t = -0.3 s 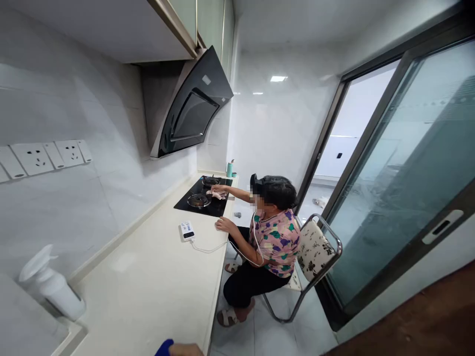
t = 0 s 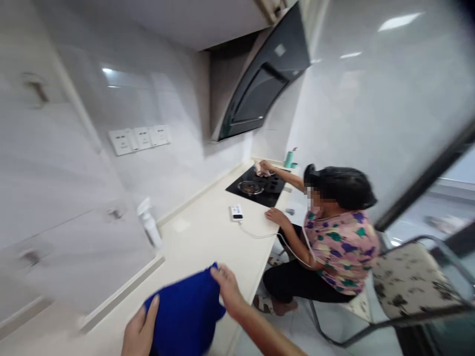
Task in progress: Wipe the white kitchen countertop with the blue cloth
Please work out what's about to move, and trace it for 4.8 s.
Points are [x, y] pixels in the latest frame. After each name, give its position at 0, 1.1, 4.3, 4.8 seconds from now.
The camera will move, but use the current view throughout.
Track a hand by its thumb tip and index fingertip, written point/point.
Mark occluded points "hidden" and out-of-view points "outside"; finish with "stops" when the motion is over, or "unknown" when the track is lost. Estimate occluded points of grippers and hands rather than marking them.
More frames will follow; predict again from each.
blue cloth: [186, 314] [186, 306] [232, 284] [200, 284]
right hand: [211, 268]/[212, 270] [190, 323]/[182, 304] [239, 293]/[232, 275] [188, 301]/[189, 278]

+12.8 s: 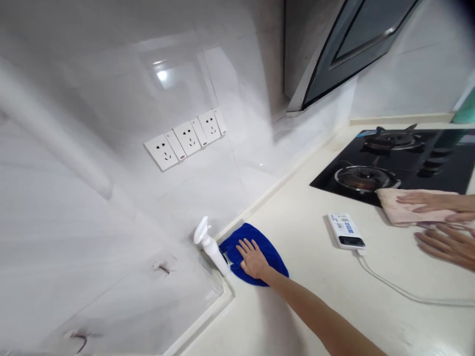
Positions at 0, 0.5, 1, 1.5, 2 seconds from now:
blue cloth: [252, 257] [281, 330] outside outside outside
right hand: [241, 262]/[236, 246] [263, 343]/[255, 310] outside outside outside

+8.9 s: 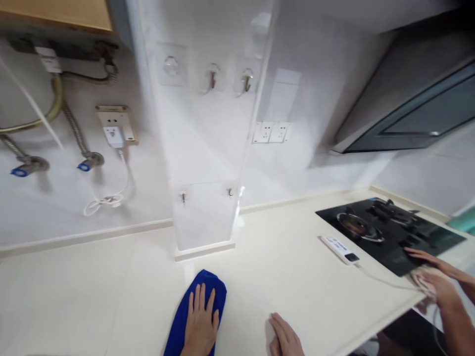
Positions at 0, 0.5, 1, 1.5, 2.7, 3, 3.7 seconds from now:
blue cloth: [197, 314] [219, 276] [233, 263] [217, 274] [234, 343] [250, 316] [178, 346]
left hand: [212, 311]/[215, 290] [233, 274]/[236, 259] [246, 264]/[250, 252] [229, 274]/[235, 263] [251, 353]/[259, 326] [271, 327]/[277, 308] [194, 333]/[196, 310]

